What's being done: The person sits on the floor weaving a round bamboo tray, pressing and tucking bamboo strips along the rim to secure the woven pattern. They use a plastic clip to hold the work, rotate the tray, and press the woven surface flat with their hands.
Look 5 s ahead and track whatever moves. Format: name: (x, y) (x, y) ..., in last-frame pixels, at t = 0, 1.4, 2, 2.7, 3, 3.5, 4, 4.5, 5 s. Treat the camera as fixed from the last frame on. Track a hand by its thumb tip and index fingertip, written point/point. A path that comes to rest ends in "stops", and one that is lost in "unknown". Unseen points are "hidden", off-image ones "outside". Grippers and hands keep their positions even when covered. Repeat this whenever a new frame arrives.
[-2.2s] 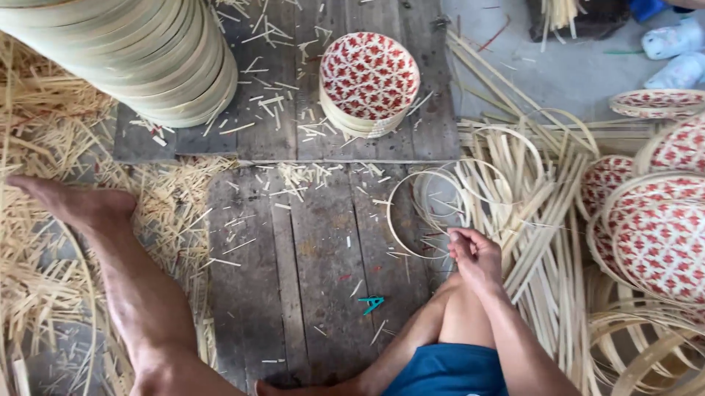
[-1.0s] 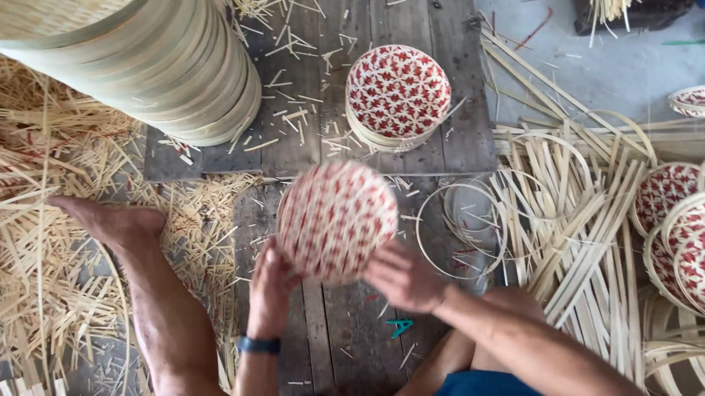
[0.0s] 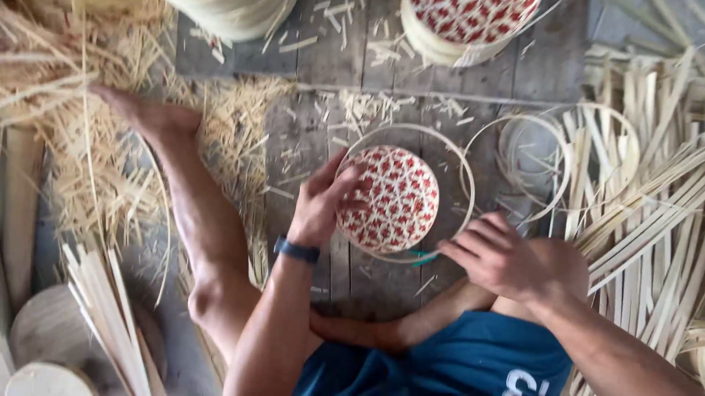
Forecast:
thin bamboo hoop: (407, 194) (371, 202) (372, 208) (372, 205) (374, 206) (376, 203) (381, 208) (377, 199) (377, 198)
teal plastic clip: (422, 257) (408, 266) (343, 137) (313, 154) stops
left hand: (351, 171)/(348, 149) (347, 159)/(345, 153) (349, 160)/(346, 156) (349, 265)/(342, 246) (351, 263)/(344, 252) (356, 254)/(351, 248) (349, 259)/(353, 250) (364, 253)/(359, 244) (361, 252)/(356, 244)
right hand: (461, 245)/(449, 239) (420, 276)/(417, 253) (369, 148)/(378, 142) (398, 255)/(403, 247) (399, 256)/(400, 246) (405, 246)/(399, 249) (410, 255)/(394, 252) (405, 244)/(402, 247) (398, 255)/(402, 244)

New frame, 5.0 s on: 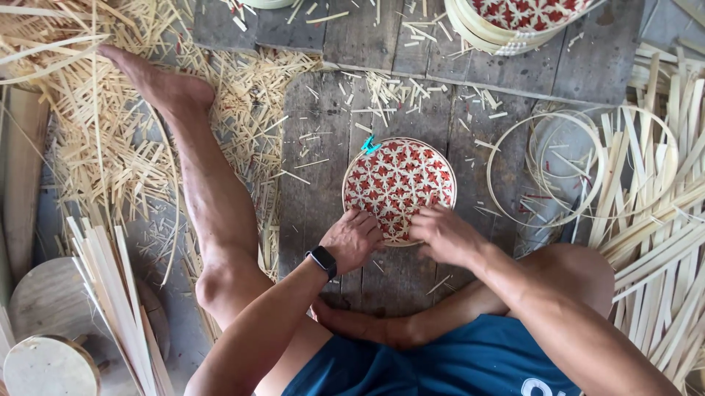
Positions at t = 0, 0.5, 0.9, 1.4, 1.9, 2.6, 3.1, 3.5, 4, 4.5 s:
red and white woven bamboo tray: (399, 190) (403, 192) (400, 190) (403, 196) (404, 199) (403, 180) (407, 186) (405, 176) (403, 174) (396, 165)
thin bamboo hoop: (399, 191) (403, 192) (400, 190) (403, 196) (404, 199) (403, 180) (407, 186) (405, 176) (403, 174) (396, 165)
left hand: (381, 245)/(376, 237) (390, 248)/(380, 237) (389, 246)/(383, 234) (389, 246)/(388, 228) (396, 248)/(391, 228) (394, 239)/(392, 228) (389, 238)/(379, 233) (389, 232)/(386, 222) (388, 230)/(384, 222) (377, 227)/(378, 217)
right hand: (418, 250)/(422, 239) (392, 154)/(396, 137) (378, 144)/(386, 143) (421, 144)/(427, 142) (415, 159)/(417, 137) (401, 238)/(402, 219) (410, 238)/(413, 237) (423, 233)/(415, 228) (416, 227)/(413, 220) (411, 228)/(410, 227)

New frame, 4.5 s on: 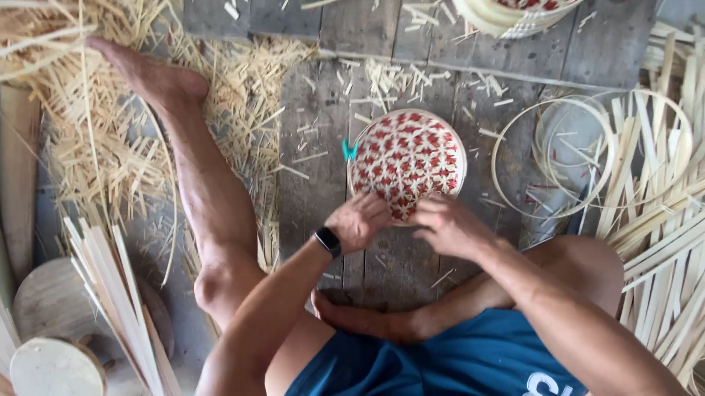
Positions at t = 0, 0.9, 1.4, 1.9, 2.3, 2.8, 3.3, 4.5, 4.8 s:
red and white woven bamboo tray: (407, 166) (409, 167) (406, 171) (408, 167) (412, 171) (405, 173) (415, 176) (394, 207) (398, 208)
thin bamboo hoop: (407, 166) (409, 167) (406, 171) (408, 167) (412, 171) (405, 173) (415, 176) (394, 207) (398, 208)
teal plastic clip: (350, 151) (350, 151) (350, 151) (350, 151) (350, 151) (350, 151) (350, 151) (442, 124) (457, 117)
left hand: (387, 230)/(388, 220) (384, 226)/(395, 219) (390, 226)/(389, 220) (372, 196)/(354, 187) (364, 194)/(359, 197) (405, 232)/(407, 230) (420, 231)/(415, 220) (344, 184)/(342, 172) (348, 177)/(348, 175)
right hand: (422, 230)/(420, 229) (425, 223)/(414, 220) (415, 231)/(416, 227) (407, 236)/(413, 223) (411, 239)/(414, 224) (441, 227)/(435, 224) (440, 227)/(449, 213) (411, 153)/(435, 123) (390, 156)/(398, 153)

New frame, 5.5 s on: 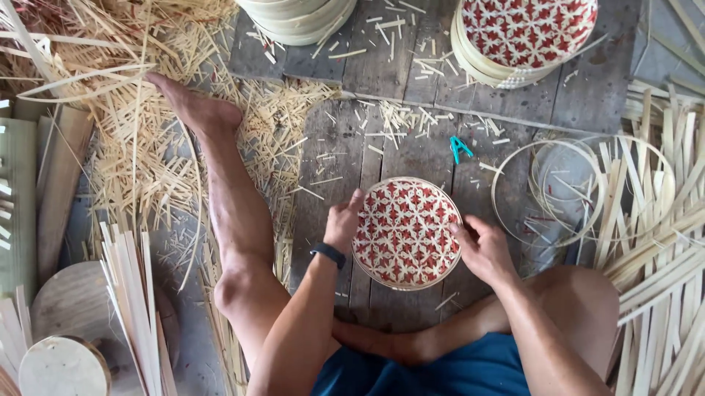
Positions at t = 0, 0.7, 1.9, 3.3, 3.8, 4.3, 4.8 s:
red and white woven bamboo tray: (405, 233) (496, 234) outside outside outside hidden hidden
thin bamboo hoop: (405, 233) (496, 234) outside outside outside hidden hidden
red and white woven bamboo tray: (529, 22) (529, 22) (529, 22) outside (433, 104) (420, 208) (420, 208)
thin bamboo hoop: (548, 194) (548, 194) (544, 195) (560, 216) (557, 239) (482, 261) (430, 235)
left hand: (358, 187)/(363, 198) (372, 213)/(366, 209) (376, 232)/(369, 224) (462, 34)/(457, 31) (393, 148)/(385, 138) (377, 229)/(357, 225) (384, 187)/(382, 177)
right hand: (452, 227)/(456, 224) (549, 229)/(540, 224) (588, 227)/(602, 231) (611, 235)/(626, 218) (608, 240)/(615, 229) (532, 207)/(528, 202) (456, 178)/(458, 174)

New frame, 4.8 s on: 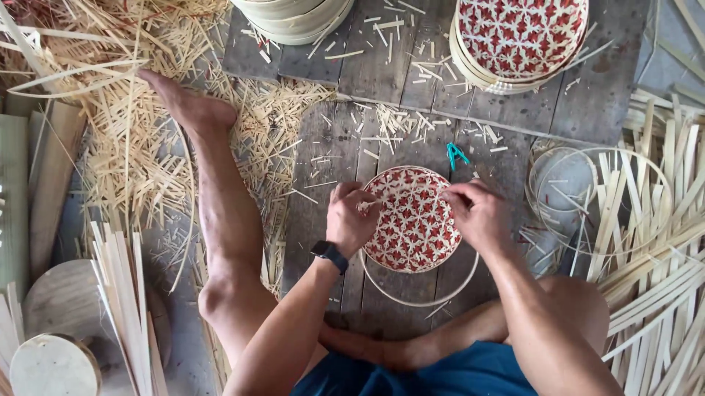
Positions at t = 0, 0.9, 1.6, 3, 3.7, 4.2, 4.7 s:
teal plastic clip: (456, 155) (456, 155) (456, 155) (454, 157) (406, 181) (385, 178) (385, 178)
red and white woven bamboo tray: (410, 219) (398, 242) (392, 216) (403, 232) (392, 235) (404, 238) (404, 232)
thin bamboo hoop: (420, 249) (397, 243) (385, 191) (404, 236) (394, 238) (404, 239) (405, 233)
left hand: (374, 201)/(372, 191) (380, 193)/(379, 185) (384, 174)/(395, 176) (388, 182)/(395, 179) (395, 188)/(398, 173) (374, 286)/(371, 273) (380, 279)/(372, 272)
right hand: (446, 194)/(448, 190) (430, 202)/(426, 194) (423, 219)/(436, 198) (453, 173)/(463, 155) (412, 227)/(417, 204) (420, 290)/(421, 279) (428, 286)/(426, 287)

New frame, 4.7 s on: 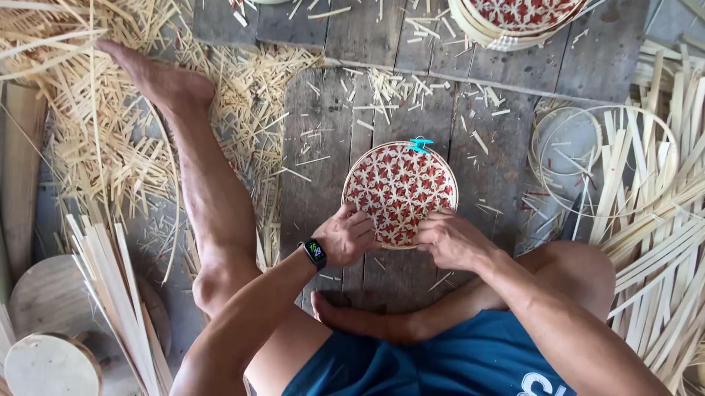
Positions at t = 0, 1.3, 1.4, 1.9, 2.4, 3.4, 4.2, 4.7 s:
left hand: (376, 245)/(368, 238) (383, 238)/(381, 230) (383, 238)/(381, 230) (385, 241)/(380, 228) (386, 237)/(386, 229) (393, 244)/(381, 232) (394, 249)/(385, 235) (400, 248)/(393, 234)
right hand: (426, 249)/(423, 249) (427, 236)/(426, 238) (423, 233)/(423, 233) (426, 237)/(427, 239) (418, 235)/(415, 233) (400, 140)/(407, 129) (425, 147)/(440, 151) (456, 174)/(467, 182)

